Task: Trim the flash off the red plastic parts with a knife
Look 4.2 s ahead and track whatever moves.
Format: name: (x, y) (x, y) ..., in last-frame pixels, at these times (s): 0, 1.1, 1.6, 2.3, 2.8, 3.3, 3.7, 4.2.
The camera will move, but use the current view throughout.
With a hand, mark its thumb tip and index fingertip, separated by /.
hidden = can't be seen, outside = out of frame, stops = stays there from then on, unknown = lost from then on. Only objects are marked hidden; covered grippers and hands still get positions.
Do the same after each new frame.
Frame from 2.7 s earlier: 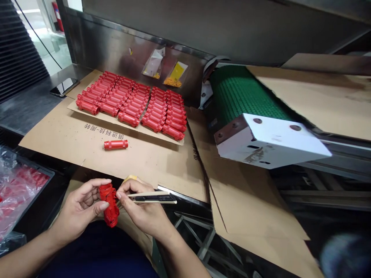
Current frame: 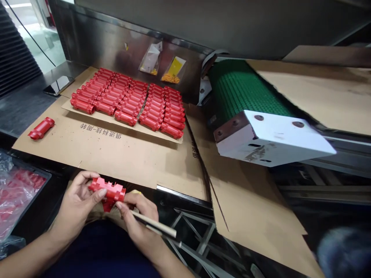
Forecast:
utility knife with cream handle: (151, 222) (155, 216) (125, 196) (115, 236) (139, 193) (124, 207) (136, 226) (150, 239)
red plastic tube part: (107, 190) (98, 184) (98, 190) (100, 183) (100, 182) (95, 179) (97, 176) (95, 182)
left hand: (107, 188)/(99, 176) (95, 178)/(94, 175) (99, 182)/(94, 179) (101, 176)/(95, 176) (99, 173)/(97, 174) (99, 175)/(89, 176) (90, 170)/(91, 170) (95, 179)/(91, 163)
right hand: (119, 201)/(117, 202) (119, 202)/(115, 206) (94, 205)/(110, 209) (112, 196)/(108, 198) (107, 193)/(102, 189) (110, 190)/(106, 195) (111, 213)/(114, 220) (122, 206)/(116, 198)

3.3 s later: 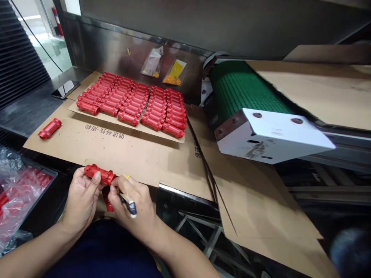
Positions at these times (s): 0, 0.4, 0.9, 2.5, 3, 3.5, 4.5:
utility knife with cream handle: (128, 202) (139, 220) (153, 231) (140, 239) (151, 224) (142, 229) (155, 218)
red plastic tube part: (100, 175) (102, 173) (101, 177) (105, 192) (101, 180) (98, 182) (103, 185)
left hand: (104, 171)/(94, 173) (95, 167)/(96, 167) (100, 174)/(96, 161) (108, 180)/(117, 177) (100, 173)/(99, 168) (100, 182)/(94, 176) (102, 179)/(97, 172)
right hand: (114, 186)/(110, 191) (115, 208)/(118, 216) (125, 201)/(119, 192) (109, 221)/(99, 215) (124, 209)/(121, 201) (120, 204)/(115, 193) (124, 200)/(120, 195)

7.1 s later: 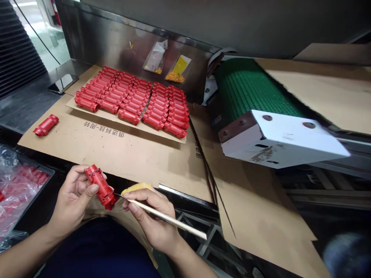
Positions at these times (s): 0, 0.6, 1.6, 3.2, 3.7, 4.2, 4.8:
utility knife with cream handle: (162, 216) (154, 237) (140, 232) hidden (151, 198) (152, 239) (151, 240)
left hand: (99, 182)/(93, 172) (100, 181)/(94, 172) (110, 190)/(104, 187) unknown
right hand: (127, 202)/(123, 198) (121, 210)/(115, 202) (118, 204)/(112, 193) unknown

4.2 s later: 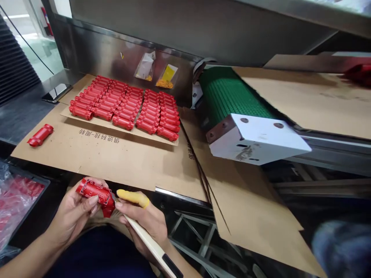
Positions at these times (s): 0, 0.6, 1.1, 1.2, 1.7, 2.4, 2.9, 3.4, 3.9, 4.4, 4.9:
utility knife with cream handle: (150, 242) (149, 243) (161, 248) (157, 235) (142, 246) (155, 240) (147, 251) (146, 252) (155, 243) (146, 250) (149, 220)
red plastic tube part: (94, 192) (94, 198) (99, 193) (98, 195) (96, 203) (97, 193) (102, 194) stops
left hand: (98, 193)/(100, 184) (100, 201)/(99, 190) (102, 192)/(101, 190) (103, 198)/(102, 188) (106, 207)/(98, 195) (99, 191)/(99, 175) (99, 189)/(105, 172) (104, 191)/(109, 181) (100, 190)/(104, 170) stops
right hand: (122, 215)/(117, 204) (122, 214)/(118, 207) (126, 246)/(119, 234) (128, 225)/(123, 213) (123, 216)/(117, 203) (125, 219)/(119, 207) (114, 230)/(106, 220) (115, 222)/(106, 218) (123, 227)/(116, 215) (115, 224)/(106, 217) (124, 215)/(117, 209)

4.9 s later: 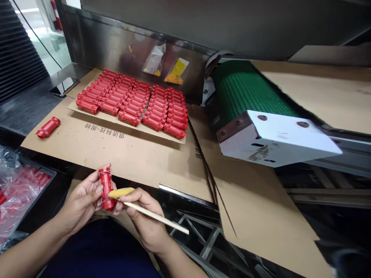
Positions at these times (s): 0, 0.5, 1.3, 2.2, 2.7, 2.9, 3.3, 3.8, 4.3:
utility knife with cream handle: (153, 215) (147, 234) (156, 190) (170, 189) (170, 188) (174, 192) (158, 201) (154, 226) (146, 243)
red plastic tube part: (107, 188) (107, 189) (105, 201) (63, 130) (60, 128) (59, 127) stops
red plastic tube part: (88, 107) (88, 107) (88, 107) (88, 107) (89, 106) (83, 119) (115, 198) (110, 194) (98, 188)
left hand: (105, 183)/(110, 166) (107, 188)/(106, 172) (110, 185)/(118, 176) (72, 134)/(69, 129) (85, 106)/(91, 107) (88, 129)/(92, 124) (110, 202)/(113, 190) (107, 190)/(101, 180) (98, 180)/(99, 171)
right hand: (127, 208)/(121, 203) (124, 204)/(119, 193) (128, 186)/(125, 189) (138, 178)/(135, 173) (140, 175)/(136, 176) (140, 175)/(137, 176) (128, 194)/(130, 199) (120, 204)/(119, 207) (121, 220)/(113, 210)

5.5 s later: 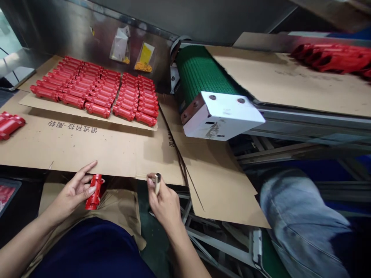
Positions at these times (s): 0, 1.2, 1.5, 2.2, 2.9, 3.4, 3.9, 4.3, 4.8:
utility knife with cream handle: (157, 185) (99, 235) (100, 235) (95, 245) (108, 228) (105, 229) (105, 235) (118, 194) (104, 210)
red plastic tube part: (94, 192) (64, 199) (65, 198) (70, 199) (56, 187) (54, 190) (57, 191) (61, 192) (56, 192)
left hand: (95, 185)/(95, 162) (67, 182)/(82, 177) (67, 182)/(83, 177) (73, 185)/(85, 180) (54, 185)/(48, 180) (54, 189)/(47, 184) (56, 187)/(47, 182) (60, 190)/(50, 183) (58, 194)/(46, 186)
right hand: (152, 181)/(149, 178) (65, 230)/(45, 226) (66, 231)/(45, 228) (63, 229)/(48, 226) (84, 207)/(72, 200) (84, 208)/(72, 201) (83, 209)/(70, 205) (86, 194)/(88, 191) (93, 225)/(92, 223)

